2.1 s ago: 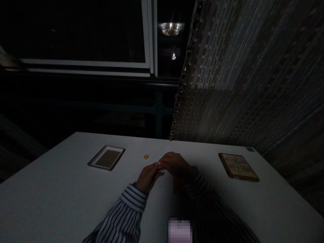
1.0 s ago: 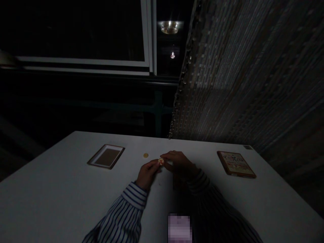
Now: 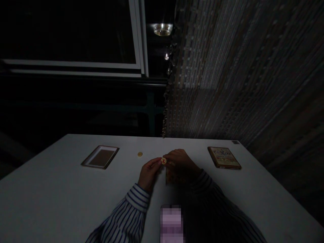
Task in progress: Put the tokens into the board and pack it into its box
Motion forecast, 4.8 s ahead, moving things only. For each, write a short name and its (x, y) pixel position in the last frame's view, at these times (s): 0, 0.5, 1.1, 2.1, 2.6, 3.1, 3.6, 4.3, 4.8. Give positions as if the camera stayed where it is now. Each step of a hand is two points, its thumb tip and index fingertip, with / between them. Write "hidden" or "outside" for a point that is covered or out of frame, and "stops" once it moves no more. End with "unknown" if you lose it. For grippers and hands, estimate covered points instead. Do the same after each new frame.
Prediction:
left hand: (161, 162)/(162, 159) (166, 162)/(166, 159) (166, 163)/(166, 160) (166, 168)/(167, 166) stops
right hand: (164, 164)/(163, 159) (168, 164)/(166, 159) (170, 165)/(169, 161) (182, 162)/(182, 160) (182, 162)/(182, 162) stops

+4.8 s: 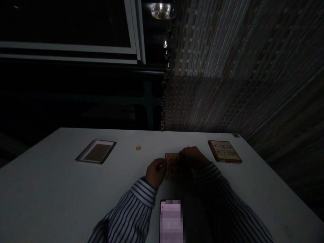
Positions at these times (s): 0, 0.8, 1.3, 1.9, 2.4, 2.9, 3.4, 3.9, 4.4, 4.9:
left hand: (165, 164)/(167, 162) (165, 164)/(167, 161) (164, 163)/(166, 161) (155, 163)/(155, 160) (140, 160)/(140, 157) (134, 161)/(134, 156) (135, 156)/(136, 150) (138, 150)/(139, 145) stops
right hand: (181, 157)/(182, 157) (181, 156)/(181, 156) (183, 149)/(181, 148) (180, 149)/(177, 148) (170, 149)/(166, 147) (148, 153)/(147, 152) (146, 158)/(145, 155) (147, 158)/(145, 157) (147, 158)/(146, 157) (146, 155)/(144, 154)

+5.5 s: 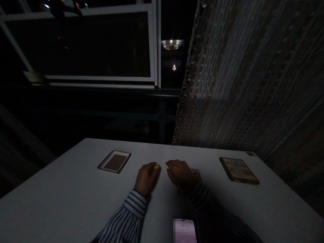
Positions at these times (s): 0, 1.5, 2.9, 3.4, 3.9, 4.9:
round wooden token: (156, 167) hidden hidden (176, 176) (176, 176) (182, 178)
left hand: (158, 168)/(157, 163) (173, 174)/(174, 174) (174, 176)/(174, 175) (176, 180)/(174, 174) (178, 179)/(176, 174) (186, 181)/(182, 176)
right hand: (168, 170)/(165, 165) (181, 176)/(178, 171) (177, 176)/(175, 174) unknown

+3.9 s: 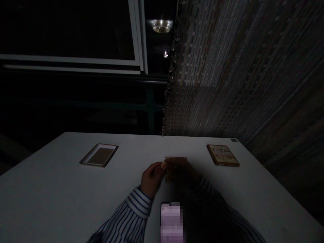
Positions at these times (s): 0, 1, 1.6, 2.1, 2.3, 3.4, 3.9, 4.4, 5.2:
round wooden token: (164, 165) (170, 166) stops
left hand: (166, 168)/(164, 164) (173, 169)/(170, 164) (173, 169)/(171, 164) (172, 170)/(170, 163) (171, 170)/(171, 164) (173, 170)/(172, 165) (170, 167)/(169, 165) (167, 166)/(169, 164) (167, 166)/(168, 163)
right hand: (166, 165)/(165, 166) (177, 167)/(172, 162) (175, 167)/(171, 167) (174, 165)/(171, 162) (174, 165)/(171, 164) (173, 167)/(171, 168) unknown

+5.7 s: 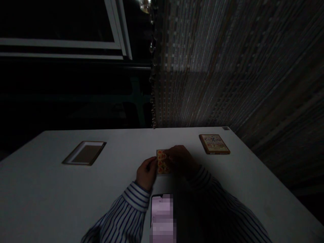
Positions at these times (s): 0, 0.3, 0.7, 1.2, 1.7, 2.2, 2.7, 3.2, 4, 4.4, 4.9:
round wooden token: (164, 156) (167, 153) (171, 149) (175, 145) (178, 146) (177, 148) (176, 151) hidden hidden hidden hidden
right hand: (164, 160)/(166, 157) (167, 157)/(168, 153) (173, 154)/(171, 148) (177, 150)/(175, 144) (179, 149)/(177, 145) (178, 151)/(177, 147) (178, 153)/(176, 149) stops

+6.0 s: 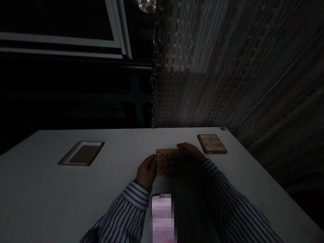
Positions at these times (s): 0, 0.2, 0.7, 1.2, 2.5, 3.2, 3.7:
left hand: (155, 161)/(156, 156) (157, 156)/(159, 151) (160, 172)/(157, 158) (158, 175)/(157, 161) (155, 175)/(152, 161) (128, 174)/(127, 163) (102, 175)/(102, 166)
right hand: (180, 150)/(177, 146) (183, 155)/(179, 150) (181, 162)/(174, 157) (180, 164)/(173, 157) unknown

